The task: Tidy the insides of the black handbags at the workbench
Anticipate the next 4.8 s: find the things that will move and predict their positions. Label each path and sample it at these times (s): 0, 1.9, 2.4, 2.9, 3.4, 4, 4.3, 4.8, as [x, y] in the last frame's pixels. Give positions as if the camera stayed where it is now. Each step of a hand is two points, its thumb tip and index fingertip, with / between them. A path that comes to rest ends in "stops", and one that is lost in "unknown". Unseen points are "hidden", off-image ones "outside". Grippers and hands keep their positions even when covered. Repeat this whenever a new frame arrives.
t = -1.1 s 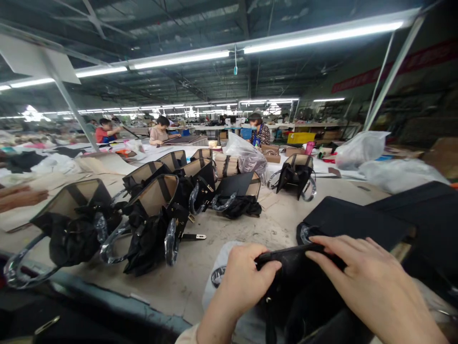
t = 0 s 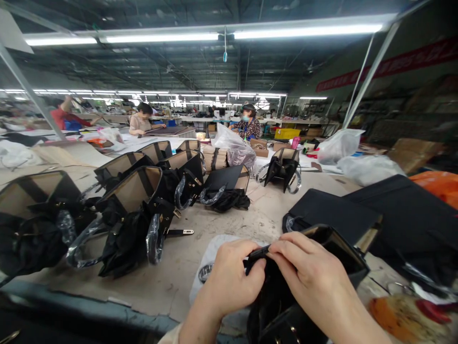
black handbag with black lining: [304, 291] [313, 281] [312, 280] [311, 284] [308, 286] [312, 292] stops
metal scissors: hidden hidden hidden [349, 260] [283, 237] stops
left hand: [261, 261]/[265, 266] [257, 236]/[259, 243] [256, 237]/[256, 237] [264, 240]/[269, 246] [262, 240]/[270, 244] [264, 241]/[274, 243] stops

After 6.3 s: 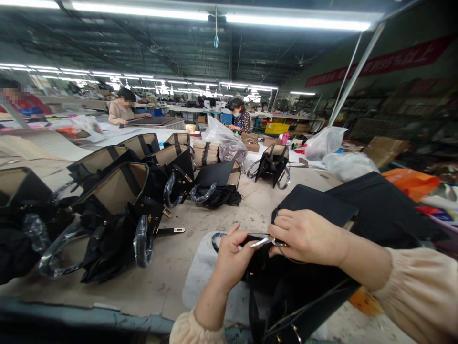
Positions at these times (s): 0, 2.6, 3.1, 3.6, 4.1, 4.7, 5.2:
black handbag with black lining: [299, 289] [303, 281] [306, 270] [301, 278] [311, 281] stops
left hand: [258, 242]/[265, 245] [253, 233]/[255, 237] [259, 233]/[258, 232] [258, 235]/[258, 232] [272, 250]/[273, 253] [268, 247]/[268, 248] [270, 244]/[269, 248]

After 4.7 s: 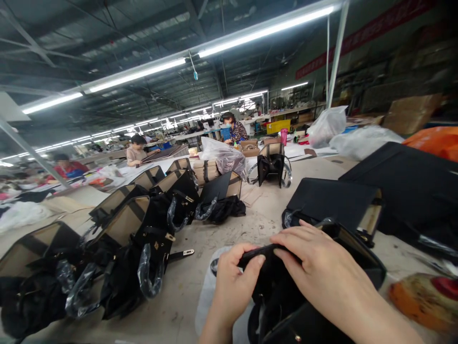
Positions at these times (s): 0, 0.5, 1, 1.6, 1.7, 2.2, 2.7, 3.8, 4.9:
black handbag with black lining: [308, 291] [308, 292] [309, 293] [317, 300] [315, 299] [312, 297] [305, 295] [307, 298] [309, 289]
left hand: [260, 256]/[261, 257] [260, 253]/[261, 257] [257, 257]/[260, 252] [262, 260]/[266, 269] [262, 261]/[266, 266] [258, 269]/[267, 261] [262, 264]/[272, 265] [260, 265]/[269, 265] [251, 256]/[255, 252]
right hand: [281, 248]/[270, 246] [279, 249]/[271, 250] [280, 246]/[271, 248] [284, 254]/[273, 253] [284, 252]/[273, 251] [284, 254]/[273, 244] [275, 258]/[266, 253] [280, 257]/[267, 250] [288, 247]/[288, 239]

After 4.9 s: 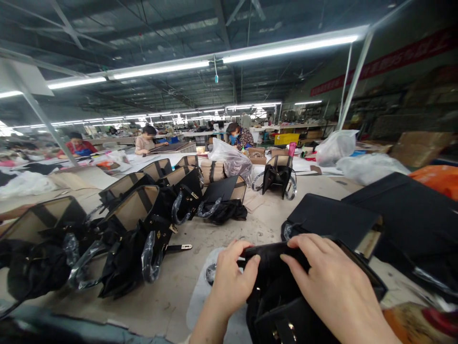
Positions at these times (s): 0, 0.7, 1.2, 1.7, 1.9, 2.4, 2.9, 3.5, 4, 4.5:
black handbag with black lining: [306, 296] [316, 299] [319, 301] [312, 299] [311, 302] [309, 303] [311, 303] stops
left hand: [254, 258]/[257, 255] [264, 248]/[266, 254] [267, 261]/[268, 256] [268, 262]/[269, 262] [268, 265]/[270, 265] [263, 262]/[268, 263] [260, 265]/[268, 259] [262, 260]/[266, 262] [273, 261]/[271, 268] [267, 264]/[273, 270]
right hand: [290, 255]/[291, 247] [329, 254]/[323, 234] [334, 251]/[325, 226] [325, 248]/[318, 225] [322, 248]/[316, 225] [320, 247]/[314, 224] [321, 248]/[315, 226] [320, 248]/[312, 226] [319, 248]/[311, 227] [323, 248]/[314, 227]

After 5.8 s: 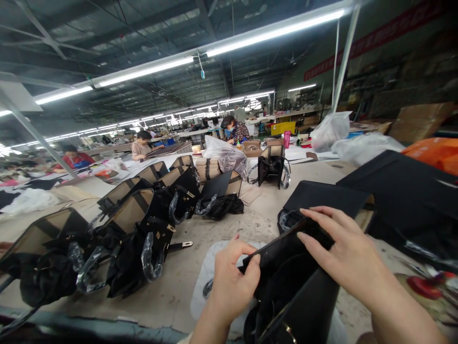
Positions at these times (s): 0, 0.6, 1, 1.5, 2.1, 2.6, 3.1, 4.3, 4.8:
black handbag with black lining: [293, 287] [289, 280] [289, 278] [293, 279] [290, 278] [292, 278] [284, 276] stops
left hand: [255, 258]/[260, 263] [256, 254]/[256, 259] [256, 251]/[256, 258] [256, 249]/[257, 256] [254, 250]/[261, 254] [252, 249]/[259, 248] [249, 248]/[257, 243] stops
right hand: [306, 232]/[303, 213] [300, 241]/[293, 237] [301, 244]/[292, 250] [304, 264]/[295, 261] [278, 251]/[267, 255] [275, 252]/[271, 256] [267, 248]/[253, 248] [269, 247]/[258, 249] [267, 247]/[256, 244]

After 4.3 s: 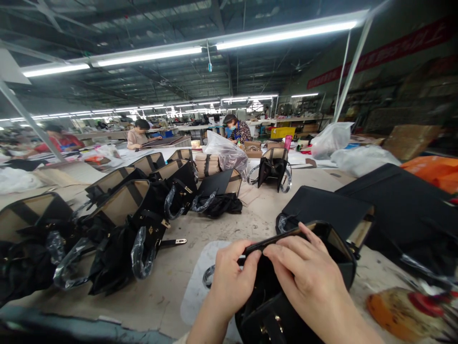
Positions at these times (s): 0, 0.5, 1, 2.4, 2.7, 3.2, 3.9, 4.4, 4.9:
black handbag with black lining: [292, 287] [292, 287] [291, 288] [292, 288] [292, 289] [297, 291] [302, 288] stops
left hand: [257, 251]/[263, 248] [256, 251]/[262, 248] [256, 252]/[262, 249] [258, 254]/[263, 249] [261, 256]/[265, 252] [261, 255]/[265, 257] stops
right hand: [278, 253]/[265, 255] [275, 253]/[262, 249] [273, 253]/[263, 252] [276, 258]/[262, 253] [278, 259]/[266, 260] [278, 256]/[272, 258] [282, 254]/[274, 253] [281, 250]/[277, 256] [284, 248]/[278, 256]

